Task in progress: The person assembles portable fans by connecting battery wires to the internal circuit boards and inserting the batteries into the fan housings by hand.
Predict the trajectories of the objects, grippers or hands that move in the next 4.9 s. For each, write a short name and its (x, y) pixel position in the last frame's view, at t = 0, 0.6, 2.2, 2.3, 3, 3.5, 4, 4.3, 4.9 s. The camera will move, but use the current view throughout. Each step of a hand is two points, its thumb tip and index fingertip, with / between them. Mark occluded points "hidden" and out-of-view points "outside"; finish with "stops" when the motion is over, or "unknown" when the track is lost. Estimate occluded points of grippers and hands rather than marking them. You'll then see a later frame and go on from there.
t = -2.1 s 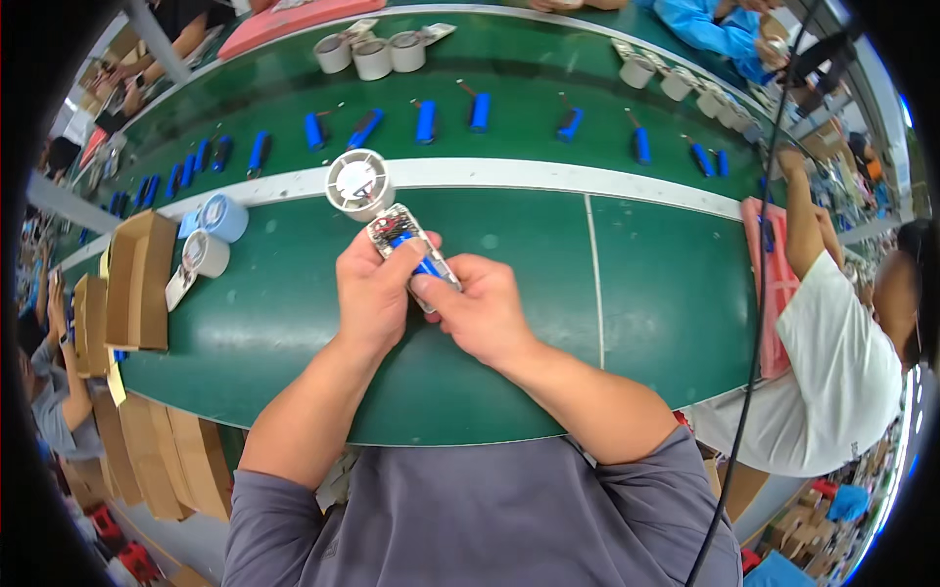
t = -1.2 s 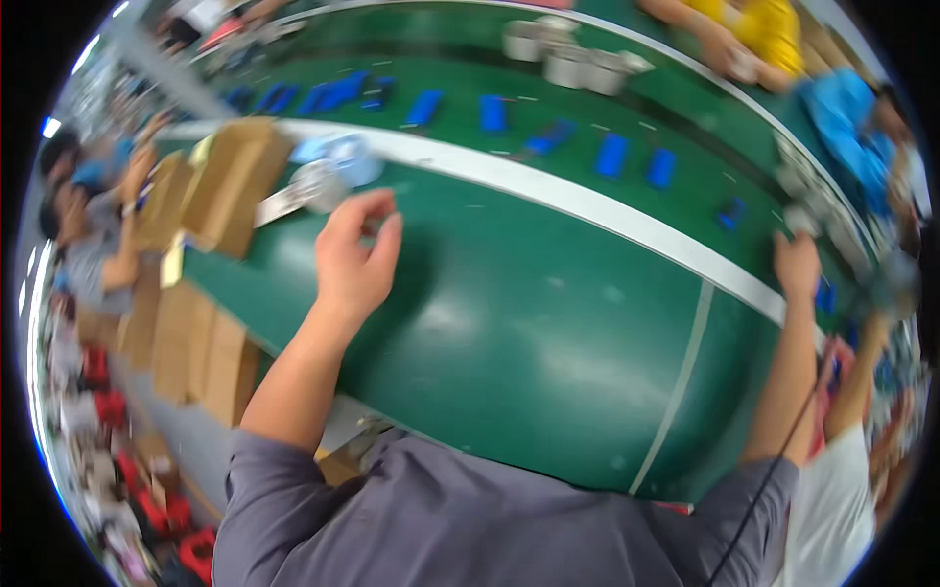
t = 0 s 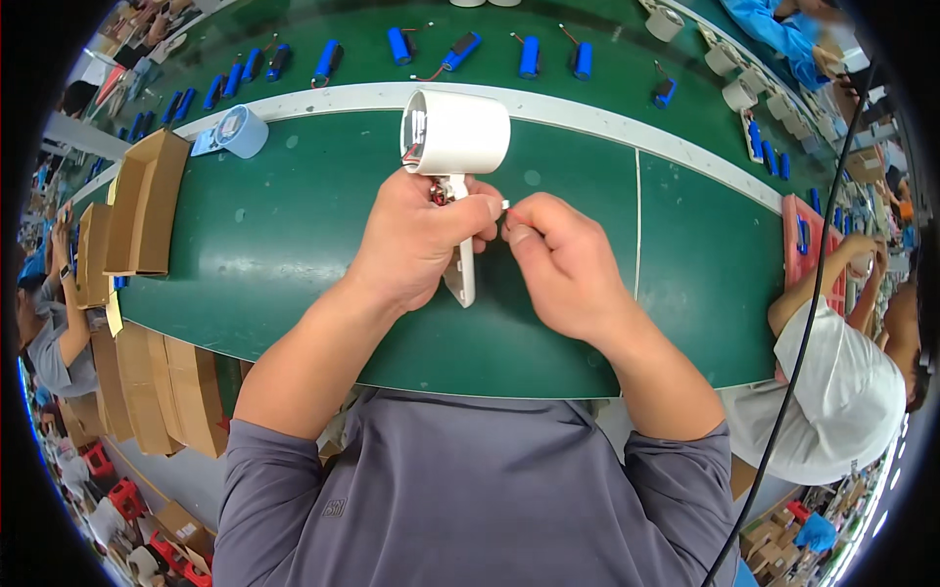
white handheld fan: (457, 179) (428, 185) (405, 157) (403, 155) (417, 170) (416, 161) (412, 150) (418, 146) (423, 150)
blue battery with wires: (643, 173) (505, 249) (421, 256) (419, 252) (402, 253) (408, 247) (413, 235) (410, 234) (409, 221)
left hand: (492, 201)/(492, 193) (473, 207)/(469, 190) (400, 153)/(458, 142) (400, 149)/(457, 142) (420, 152)/(464, 162) (418, 150)/(462, 156) (413, 146)/(459, 145) (425, 155)/(461, 152) (432, 150)/(469, 163)
right hand: (511, 231)/(512, 232) (487, 246)/(487, 226) (443, 226)/(445, 240) (444, 228)/(446, 242) (444, 208)/(443, 233) (444, 201)/(444, 227) (444, 191)/(441, 212) (447, 196)/(448, 221) (452, 180)/(449, 203)

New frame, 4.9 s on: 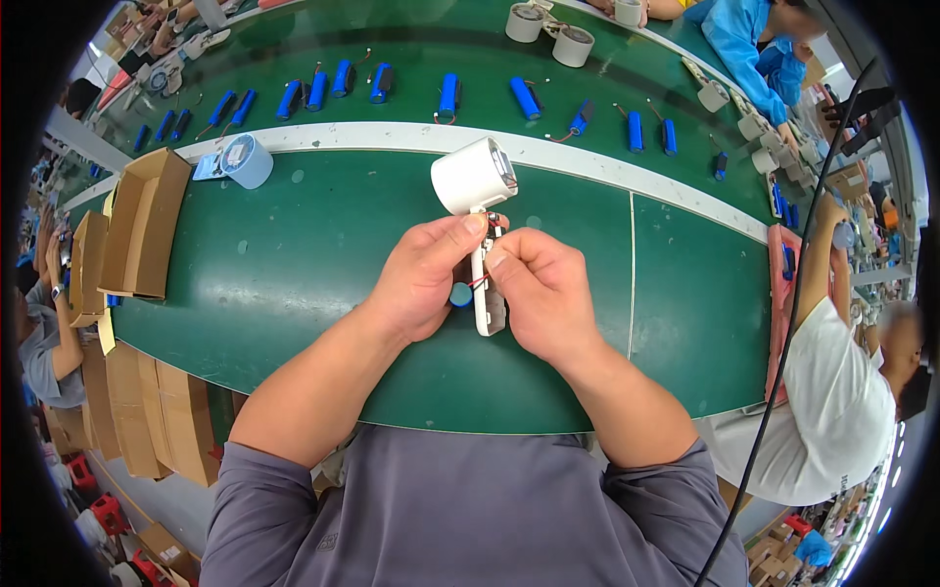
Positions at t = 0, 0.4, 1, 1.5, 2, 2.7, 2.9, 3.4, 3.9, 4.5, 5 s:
white handheld fan: (482, 223) (477, 216) (477, 199) (482, 200) (480, 207) (488, 222) (491, 226) (490, 227) (497, 233) (402, 175) (395, 165)
blue battery with wires: (461, 295) (465, 288) (472, 277) (478, 287) (475, 293) (467, 299) (461, 304) (460, 305) (469, 315) (439, 234) (451, 266)
left hand: (476, 216)/(506, 228) (479, 216)/(504, 217) (473, 196)/(501, 197) (478, 204)/(499, 195) (482, 214)/(498, 211) (492, 216)/(504, 231) (496, 219)/(506, 243) (497, 224)/(509, 245) (504, 235)/(516, 247) (372, 160)/(424, 151) (401, 155)/(431, 145)
right hand: (495, 248)/(490, 272) (496, 240)/(490, 263) (503, 231)/(496, 243) (502, 245)/(498, 256) (504, 244)/(503, 261) (514, 256)/(513, 242) (511, 259)/(515, 247) (509, 262)/(522, 266) (518, 269)/(533, 282) (482, 279)/(502, 248) (468, 302)/(481, 265)

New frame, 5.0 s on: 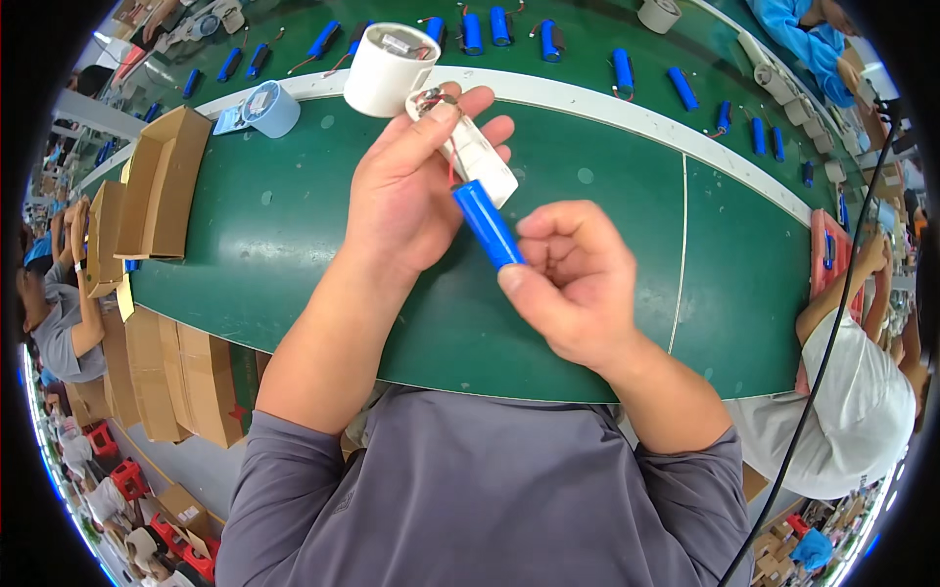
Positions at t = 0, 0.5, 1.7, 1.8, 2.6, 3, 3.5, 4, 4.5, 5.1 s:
white handheld fan: (427, 112) (470, 119) (478, 120) (492, 120) (555, 102) (795, 135) (789, 128) stops
light blue handheld fan: (260, 112) (260, 112) (260, 112) (260, 112) (260, 112) (260, 112) (260, 112) (239, 123) (404, 117) (442, 155)
blue battery with wires: (489, 227) (555, 173) (509, 194) (513, 195) (560, 156) (785, 151) stops
blue battery with wires: (683, 88) (683, 88) (683, 88) (683, 88) (683, 88) (683, 88) (651, 111) (607, 145) (541, 197) hidden
left hand: (435, 99)/(470, 90) (482, 144)/(492, 103) (506, 175)/(516, 123) (511, 177)/(523, 128) (515, 165)/(516, 150) (498, 167)/(507, 157) (204, 173)/(189, 163) (233, 144)/(234, 109) (420, 127)/(439, 116) (485, 186)/(478, 159)
right hand: (507, 269)/(524, 228) (561, 201)/(559, 181) (508, 241)/(515, 207) (509, 247)/(514, 209) (553, 184)/(555, 190) (782, 148)/(774, 159) (718, 91)/(735, 111) (718, 101)/(727, 112) (545, 148)/(540, 155) (501, 201)/(509, 209)

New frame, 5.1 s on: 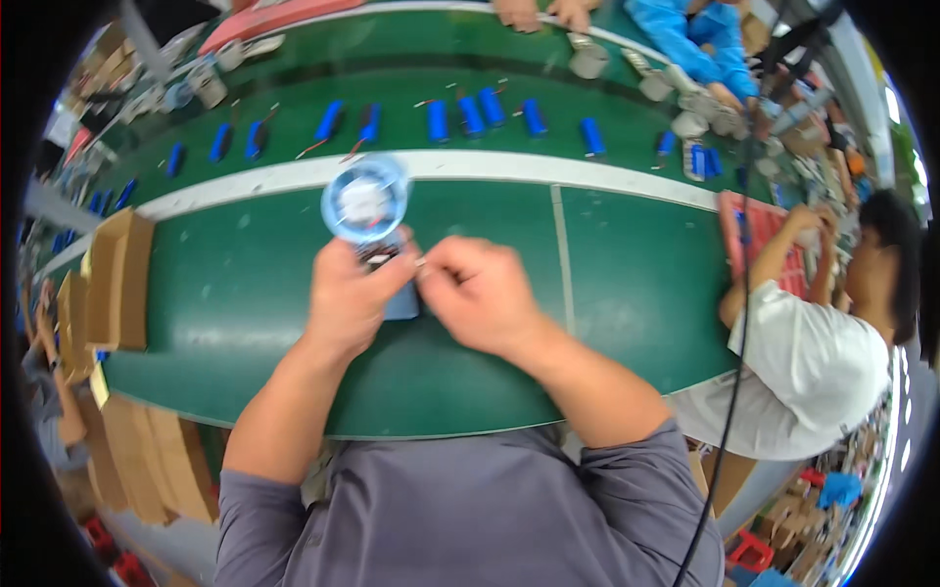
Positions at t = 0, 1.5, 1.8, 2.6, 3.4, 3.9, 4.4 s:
light blue handheld fan: (376, 238) (363, 224) (363, 219) (366, 220) (347, 225) (262, 209) (250, 206)
blue battery with wires: hidden (359, 312) (357, 305) (347, 305) (340, 304) (319, 261) (309, 270)
left hand: (414, 259)/(405, 237) (342, 225)/(379, 226) (345, 219)/(377, 230) (351, 231)/(367, 215) (349, 243)/(366, 216) (260, 201)/(285, 194) (255, 203)/(272, 195)
right hand: (429, 270)/(437, 275) (380, 272)/(381, 278) (374, 258)/(373, 271) (375, 259)/(371, 265) (358, 250)/(356, 260) (322, 288)/(351, 243) (321, 299)/(329, 265)

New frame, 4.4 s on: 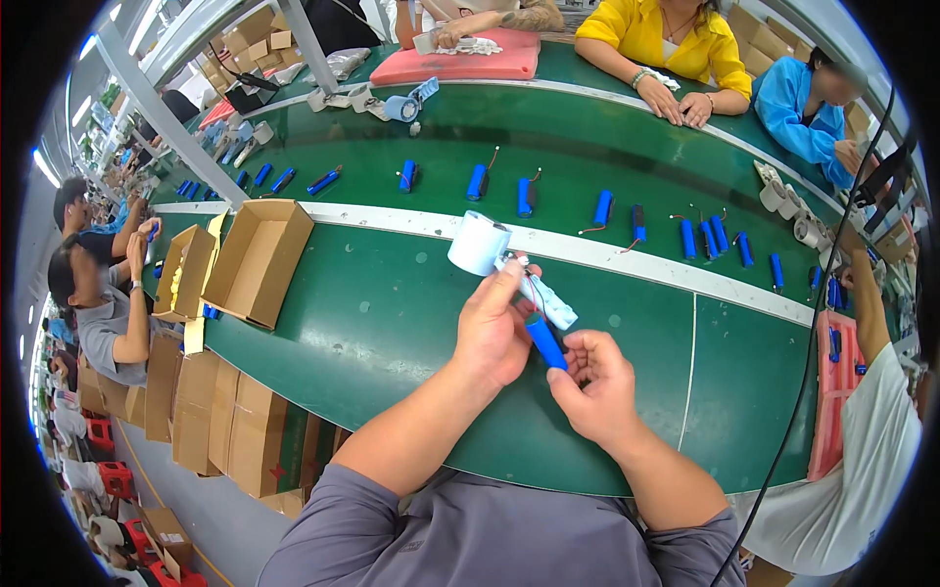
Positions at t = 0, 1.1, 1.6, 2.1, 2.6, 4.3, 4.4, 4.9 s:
light blue handheld fan: (508, 266) (532, 274) (538, 280) (534, 279) (531, 284) (730, 222) stops
blue battery with wires: (546, 343) (569, 327) (557, 332) (554, 327) (552, 325) (732, 239) stops
left hand: (515, 265)/(525, 261) (545, 289)/(551, 279) (558, 311)/(556, 288) (556, 314)/(555, 289) (550, 310)/(551, 289) (605, 511)/(650, 487) (586, 366)/(604, 333) (567, 317)/(567, 292)
right hand: (551, 373)/(568, 345) (565, 348)/(568, 343) (547, 350)/(567, 347) (537, 352)/(561, 338) (554, 349)/(544, 330) (643, 311)/(641, 304) (613, 319)/(608, 312) (559, 326)/(563, 300)

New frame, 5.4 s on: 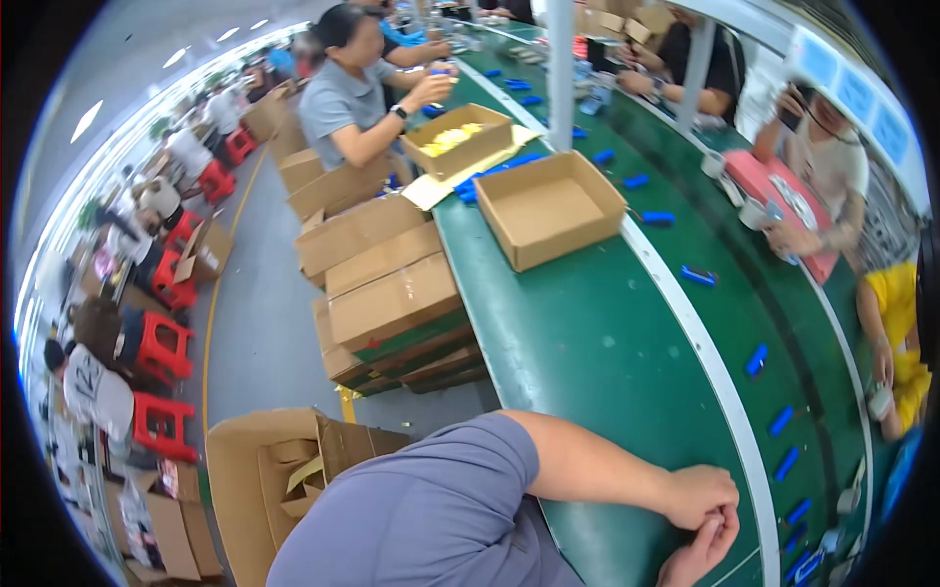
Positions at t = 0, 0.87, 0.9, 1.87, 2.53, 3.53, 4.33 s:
right hand: (714, 523)/(728, 505) (707, 517)/(721, 502) (707, 517)/(721, 502) (699, 513)/(715, 498) stops

